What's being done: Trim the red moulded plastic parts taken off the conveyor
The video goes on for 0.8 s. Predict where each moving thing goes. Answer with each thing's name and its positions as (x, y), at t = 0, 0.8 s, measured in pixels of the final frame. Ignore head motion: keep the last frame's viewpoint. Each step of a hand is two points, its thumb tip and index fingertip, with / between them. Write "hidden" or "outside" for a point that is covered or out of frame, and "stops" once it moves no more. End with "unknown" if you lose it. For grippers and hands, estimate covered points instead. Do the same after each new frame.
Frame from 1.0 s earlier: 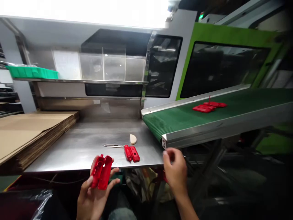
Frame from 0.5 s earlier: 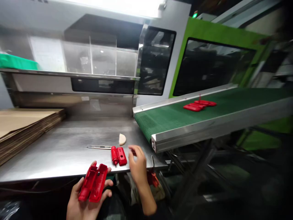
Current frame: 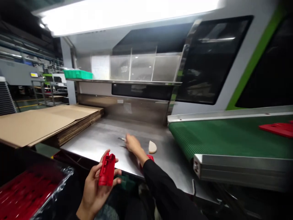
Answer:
red moulded plastic housing: (107, 170) (97, 194)
left hand: (106, 164)/(109, 152) (102, 169)/(110, 175)
right hand: (123, 141)/(125, 139) outside/(100, 198)

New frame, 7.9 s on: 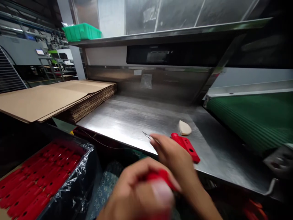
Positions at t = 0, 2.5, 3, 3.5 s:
red moulded plastic housing: (159, 182) (145, 188) (132, 176) (134, 171)
white trimming knife with black end: (149, 137) (146, 130) stops
left hand: (160, 169)/(169, 177) (146, 155)/(148, 154) (117, 144)/(144, 147) (114, 146)/(130, 143)
right hand: (147, 136)/(145, 135) (150, 210)/(143, 176) (187, 142)/(181, 143) (181, 124)/(187, 123)

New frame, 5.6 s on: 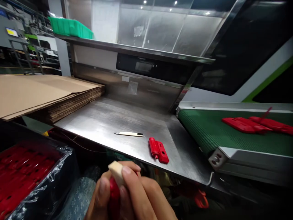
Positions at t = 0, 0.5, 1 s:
beige half-round sponge: hidden (158, 149) (184, 146)

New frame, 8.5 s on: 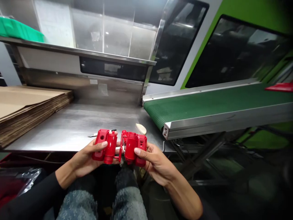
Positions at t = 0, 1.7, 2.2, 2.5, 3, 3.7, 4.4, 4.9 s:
red moulded plastic housing: (105, 146) hidden (102, 180) (107, 174) (104, 167) (97, 167) (95, 184) (81, 198)
red moulded plastic housing: (136, 149) (123, 155) (131, 149) (129, 150) (125, 151) (128, 153) (132, 158) (127, 167)
red plastic runner with spike: (121, 147) (109, 166) (118, 160) (120, 158) (116, 155) (114, 156) (119, 176) (104, 193)
right hand: (136, 151)/(130, 142) (125, 189)/(121, 154) (137, 163)/(135, 142) (136, 161)/(132, 145) (131, 157)/(130, 142) (129, 161)/(133, 143) (129, 174)/(127, 154) (128, 190)/(118, 180)

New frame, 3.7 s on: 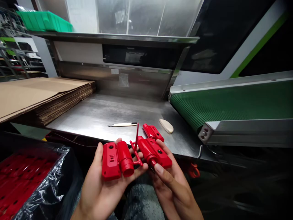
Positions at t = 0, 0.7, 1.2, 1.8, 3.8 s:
red moulded plastic housing: (117, 160) (116, 183) (101, 190) (94, 168) (120, 174)
red moulded plastic housing: (154, 153) (159, 160) (152, 169) (134, 131) hidden
red plastic runner with spike: (136, 152) (143, 179) (124, 192) (114, 160) hidden
left hand: (106, 144)/(122, 140) (115, 201)/(127, 156) (108, 166)/(121, 166) (96, 151)/(103, 142) (120, 160)/(111, 147)
right hand: (157, 164)/(160, 141) (155, 180)/(152, 153) (152, 196)/(141, 183) (132, 123)/(134, 117) (132, 126)/(130, 120)

